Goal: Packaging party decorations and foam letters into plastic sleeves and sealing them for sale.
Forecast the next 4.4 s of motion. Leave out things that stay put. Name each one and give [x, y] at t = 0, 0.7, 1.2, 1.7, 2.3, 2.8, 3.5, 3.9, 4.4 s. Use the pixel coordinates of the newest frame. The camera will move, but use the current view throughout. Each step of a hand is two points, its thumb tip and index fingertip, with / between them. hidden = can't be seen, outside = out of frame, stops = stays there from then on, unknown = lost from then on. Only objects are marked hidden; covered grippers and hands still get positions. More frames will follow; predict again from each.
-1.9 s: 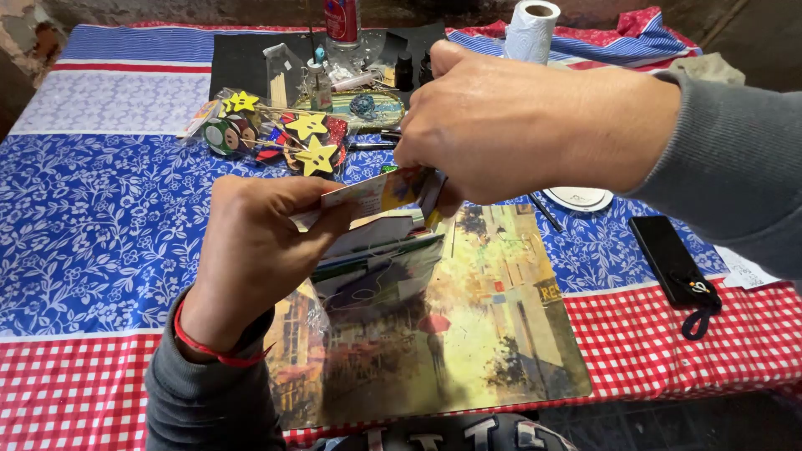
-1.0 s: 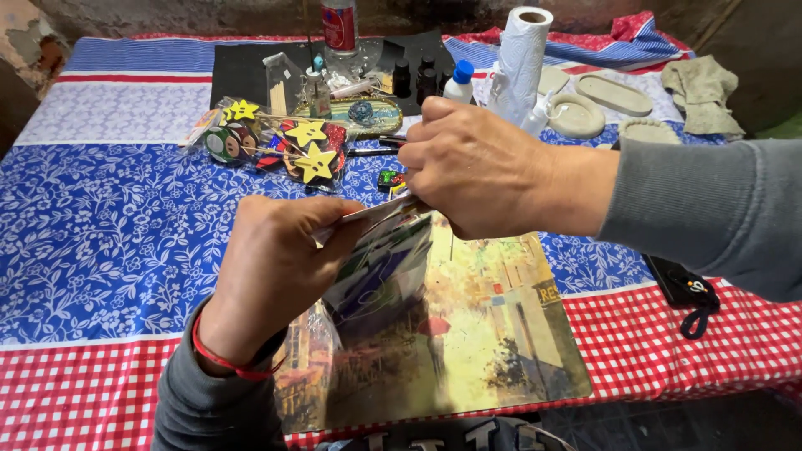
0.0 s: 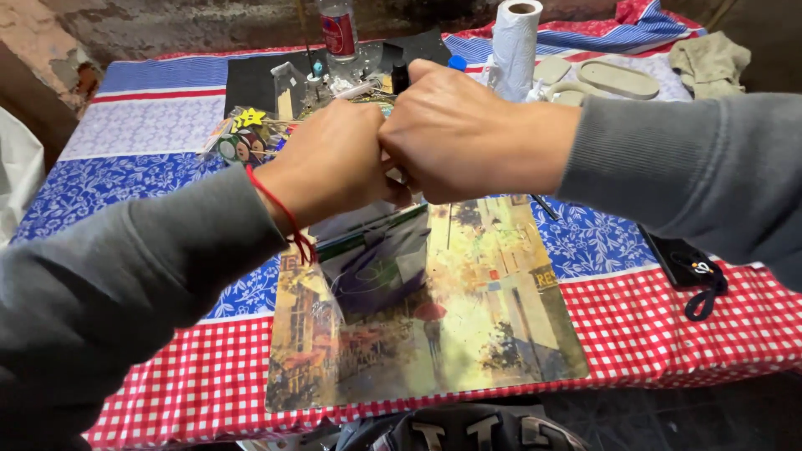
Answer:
plastic sleeve of glitter foam letters with header card: [372, 251] [371, 246] [370, 252] [364, 239] [365, 242] [360, 238] [362, 240] [362, 241] [361, 247]
small yellow and metal stapler: hidden hidden hidden hidden [443, 17] [388, 142] [377, 159] [343, 120] [328, 139]
left hand: [405, 201]/[369, 172] [394, 187]/[372, 168] [399, 204]/[380, 185] [354, 185]/[346, 177] [352, 193]/[349, 177] [306, 199]/[303, 182] [316, 184]/[316, 174] [320, 188]/[321, 177] [325, 189]/[325, 178]
right hand: [417, 178]/[420, 187] [414, 173]/[415, 181] [422, 182]/[430, 175] [396, 156]/[376, 164] [456, 54]/outside [394, 153]/[388, 141] [405, 156]/[333, 141] [359, 143]/[367, 104] [368, 168]/[329, 116]

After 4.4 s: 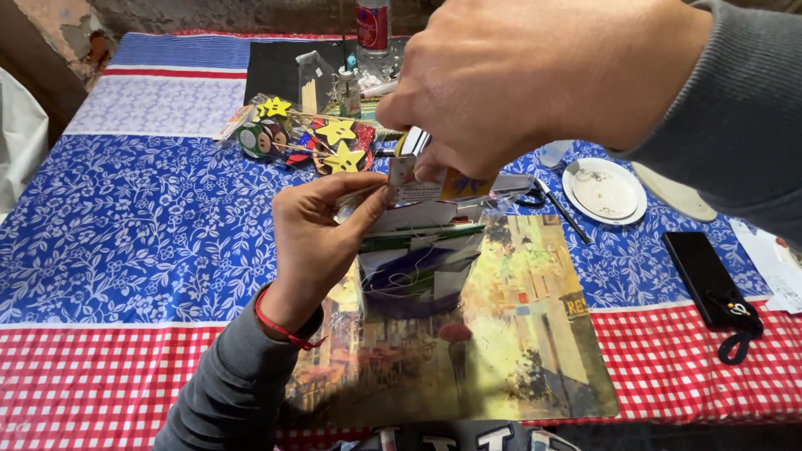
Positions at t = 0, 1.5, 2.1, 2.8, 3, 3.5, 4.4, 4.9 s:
small yellow and metal stapler: [411, 143] [407, 133] [413, 153] [421, 158] [421, 154] [410, 181] [403, 191] [405, 199]
right hand: [452, 178]/[413, 119] [459, 159]/[438, 122] [458, 170]/[440, 128] [431, 139]/[417, 161] [473, 96]/[426, 106] [439, 185]/[440, 146] [427, 204]/[418, 172] [421, 185]/[406, 176]

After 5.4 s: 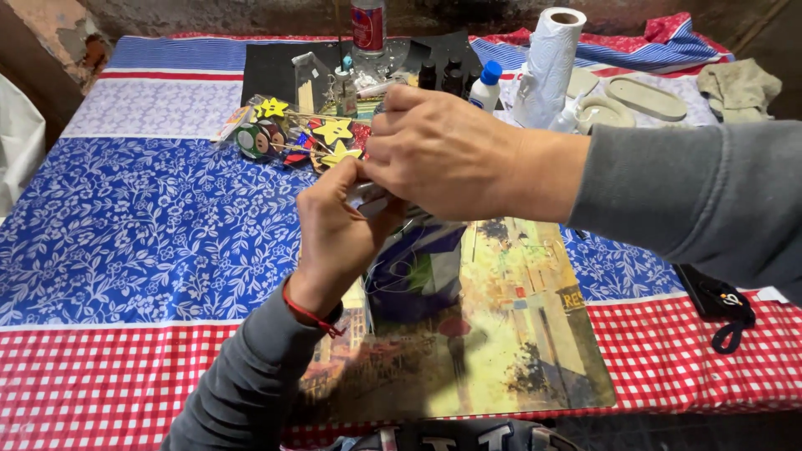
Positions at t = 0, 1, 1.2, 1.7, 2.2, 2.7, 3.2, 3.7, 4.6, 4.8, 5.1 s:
plastic sleeve of glitter foam letters with header card: [417, 257] [429, 260] [431, 260] [440, 266] [441, 267] [436, 259] [402, 232] [444, 200] [444, 200] [419, 227] [416, 227]
small yellow and metal stapler: hidden hidden hidden hidden [421, 212] [458, 196] [488, 183] [484, 244] [501, 228] [507, 208] [493, 183]
left hand: [411, 195]/[379, 184] [398, 184]/[396, 169] [410, 192]/[397, 173] [417, 222]/[409, 187] [405, 198]/[398, 185] [388, 184]/[383, 175] [362, 145]/[359, 149] [468, 248]/[468, 214] [340, 157]/[312, 148] [345, 180]/[322, 180] [354, 167]/[344, 169]
right hand: [394, 176]/[397, 169] [412, 175]/[420, 157] [412, 174]/[423, 163] [414, 188]/[424, 166] [401, 187]/[375, 171] [441, 134]/[438, 122] [503, 210]/[486, 199] [485, 256]/[478, 251] [518, 219]/[495, 223] [523, 201]/[492, 204] [484, 199]/[479, 194]

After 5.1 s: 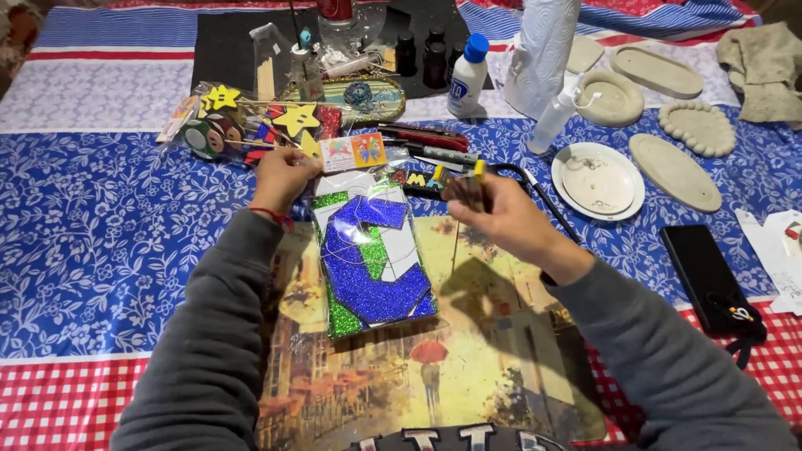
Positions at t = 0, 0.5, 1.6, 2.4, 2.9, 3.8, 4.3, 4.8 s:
plastic sleeve of glitter foam letters with header card: [371, 248] [388, 267] [347, 376] [319, 417] [323, 407] [363, 369] [374, 337] [386, 304]
small yellow and metal stapler: [464, 188] [436, 168] [405, 167] [377, 231] [374, 239] [369, 239] [367, 239] [464, 246]
left hand: [320, 163]/[309, 165] [341, 161]/[331, 160] [356, 222]/[357, 209] [350, 224]/[348, 198] [356, 227]/[352, 203] [390, 236]/[364, 217] [348, 213]/[361, 198] [356, 192]/[348, 179]
right hand: [453, 208]/[449, 200] [393, 166]/[423, 132] [427, 217]/[406, 143] [407, 266]/[400, 191] [397, 264]/[394, 210] [378, 216]/[397, 200] [373, 209]/[353, 199] unknown

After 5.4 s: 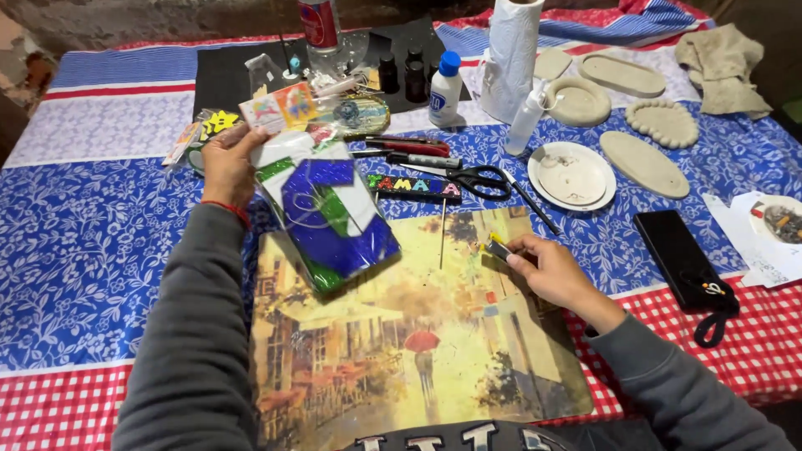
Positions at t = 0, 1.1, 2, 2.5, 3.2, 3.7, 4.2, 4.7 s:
plastic sleeve of glitter foam letters with header card: [323, 207] [276, 194] [190, 223] [199, 224] stops
small yellow and metal stapler: [501, 251] [506, 245] [505, 242] [510, 237] stops
plastic sleeve of star and mushroom toppers: [215, 138] [215, 138] [215, 138] [215, 138] [215, 138] [215, 138] [247, 154] [275, 123]
left hand: [261, 131]/[262, 121] [234, 197]/[240, 196] [160, 245]/[175, 251] [236, 294]/[233, 275] [421, 446]/[439, 427] [245, 169]/[235, 164] [177, 116]/[161, 142] [168, 91]/[178, 126]
right hand: [510, 259]/[508, 250] [512, 251]/[515, 239] [511, 250]/[514, 239] [520, 243]/[521, 232] outside [406, 236]/[390, 228] [309, 153]/[309, 163] [335, 124]/[342, 117]

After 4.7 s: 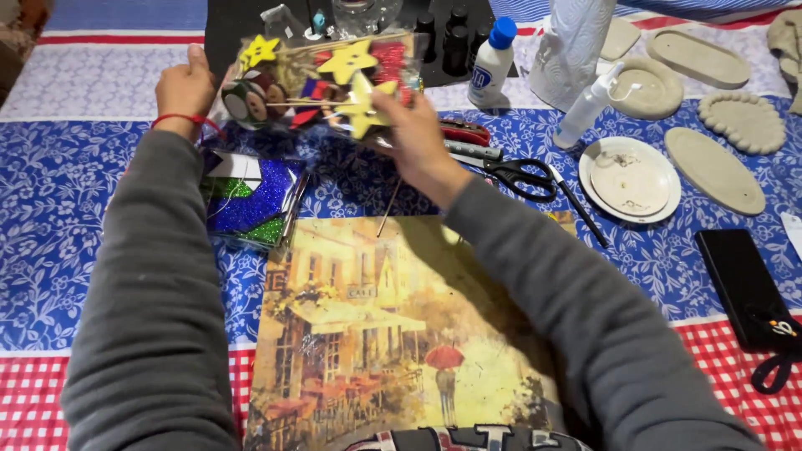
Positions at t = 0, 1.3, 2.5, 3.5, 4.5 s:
plastic sleeve of glitter foam letters with header card: [238, 198] [238, 198] [202, 226] [342, 265] [403, 303]
plastic sleeve of star and mushroom toppers: [313, 90] [442, 222] [214, 185] [386, 265] [514, 288]
left hand: [202, 47]/[211, 86] [325, 174]/[335, 169] [152, 189]/[162, 211] [322, 200]/[296, 171] [362, 249]/[323, 195]
right hand: [376, 96]/[382, 89] [548, 263]/[525, 236] [296, 168]/[310, 185] [439, 346]/[425, 307] [533, 258]/[527, 249]

